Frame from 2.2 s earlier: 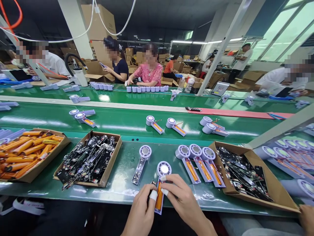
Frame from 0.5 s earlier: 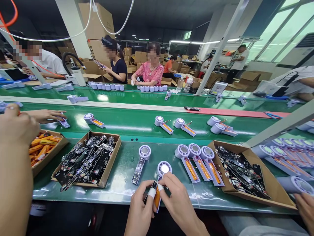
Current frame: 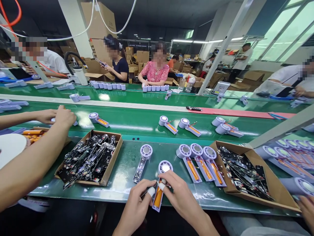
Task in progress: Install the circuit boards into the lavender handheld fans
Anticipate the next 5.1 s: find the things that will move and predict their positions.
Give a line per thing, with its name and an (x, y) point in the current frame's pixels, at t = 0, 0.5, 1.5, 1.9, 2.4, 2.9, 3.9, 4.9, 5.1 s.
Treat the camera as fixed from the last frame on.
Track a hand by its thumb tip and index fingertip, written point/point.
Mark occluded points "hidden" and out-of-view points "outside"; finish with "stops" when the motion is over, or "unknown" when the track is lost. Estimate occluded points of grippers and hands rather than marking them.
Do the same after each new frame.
black circuit board: (148, 191) (148, 188) (149, 191) (150, 191) (150, 189) (151, 192) (148, 193) (171, 203) (173, 197)
left hand: (154, 189)/(159, 184) (150, 188)/(155, 178) (152, 190)/(161, 181) (152, 191)/(160, 180) (152, 190)/(157, 180) (155, 191)/(158, 185) (153, 191)/(161, 186) (156, 183)/(158, 175) (154, 182)/(155, 173)
right hand: (163, 184)/(156, 184) (172, 183)/(165, 177) (163, 183)/(158, 182) (163, 182)/(160, 180) (162, 182)/(159, 178) (163, 185)/(160, 187) (160, 185)/(154, 184) (168, 187)/(166, 181) (164, 184)/(164, 176)

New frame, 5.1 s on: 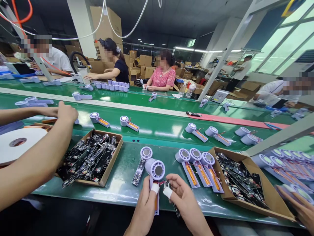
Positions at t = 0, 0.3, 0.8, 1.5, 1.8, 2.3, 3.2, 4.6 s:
lavender handheld fan: (156, 184) (155, 183) (156, 183) (158, 183) (155, 181) (155, 179) (164, 167) (162, 168)
black circuit board: (173, 200) (169, 194) (165, 201) (169, 203) (167, 198) (159, 198) (165, 175) (165, 179)
right hand: (165, 186)/(165, 179) (166, 190)/(163, 192) (160, 190)/(164, 211) (164, 189)/(162, 198) (164, 199)/(163, 184) (164, 206)/(161, 181) (167, 183)/(169, 167) (164, 184)/(163, 171)

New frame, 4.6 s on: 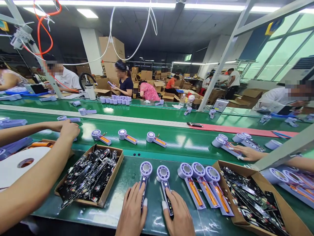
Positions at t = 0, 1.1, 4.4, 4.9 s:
lavender handheld fan: (165, 186) (162, 174) (201, 146) (201, 146)
lavender handheld fan: (144, 182) (144, 178) (195, 146) (195, 146)
black circuit board: (168, 199) (165, 186) (203, 150) (203, 150)
lavender handheld fan: (127, 136) (127, 136) (155, 190) (155, 202)
lavender handheld fan: (156, 139) (156, 139) (161, 181) (165, 190)
left hand: (141, 202)/(146, 184) (142, 200)/(145, 184) (106, 152)/(104, 144) (108, 142)/(108, 137)
right hand: (167, 204)/(166, 189) (167, 205)/(165, 189) (157, 191)/(158, 184) (158, 210)/(159, 191)

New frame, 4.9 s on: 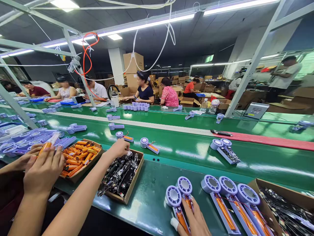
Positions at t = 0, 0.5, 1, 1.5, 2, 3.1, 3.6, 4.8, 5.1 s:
black circuit board: hidden hidden (165, 212) (159, 210) (159, 215) (159, 216) (161, 217) (165, 214) (165, 215)
right hand: (180, 218)/(181, 198) (195, 215)/(188, 197) (190, 217)/(181, 204) (192, 216)/(181, 204) (180, 220)/(168, 210) (179, 218)/(167, 209) (179, 217)/(169, 212) (177, 214)/(168, 209) (174, 214)/(167, 215)

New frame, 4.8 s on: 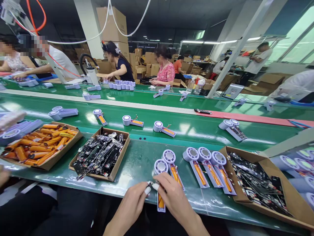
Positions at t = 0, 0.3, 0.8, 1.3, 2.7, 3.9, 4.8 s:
left hand: (149, 189)/(151, 197) (148, 188)/(148, 199) (143, 189)/(151, 173) (144, 187)/(154, 182) stops
right hand: (159, 185)/(151, 182) (156, 185)/(150, 187) (174, 193)/(164, 179) (164, 183)/(159, 179) (156, 176)/(154, 179) (157, 182)/(153, 188) (156, 182)/(150, 183)

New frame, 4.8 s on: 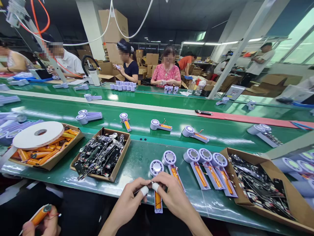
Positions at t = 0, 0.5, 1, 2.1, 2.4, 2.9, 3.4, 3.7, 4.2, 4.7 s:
left hand: (148, 188)/(154, 183) (144, 192)/(149, 179) (141, 199)/(156, 187) (144, 192)/(151, 179) (144, 187)/(146, 181) (145, 192)/(152, 183) (146, 192)/(153, 183) (145, 192)/(152, 182) (147, 192)/(153, 184) (145, 190)/(151, 187)
right hand: (156, 183)/(150, 184) (162, 186)/(152, 183) (156, 176)/(154, 180) (155, 183)/(150, 184) (155, 183)/(150, 186) (157, 182)/(151, 186) (156, 183)/(153, 187) (157, 183)/(151, 187) (155, 183)/(152, 187) (153, 185)/(148, 189)

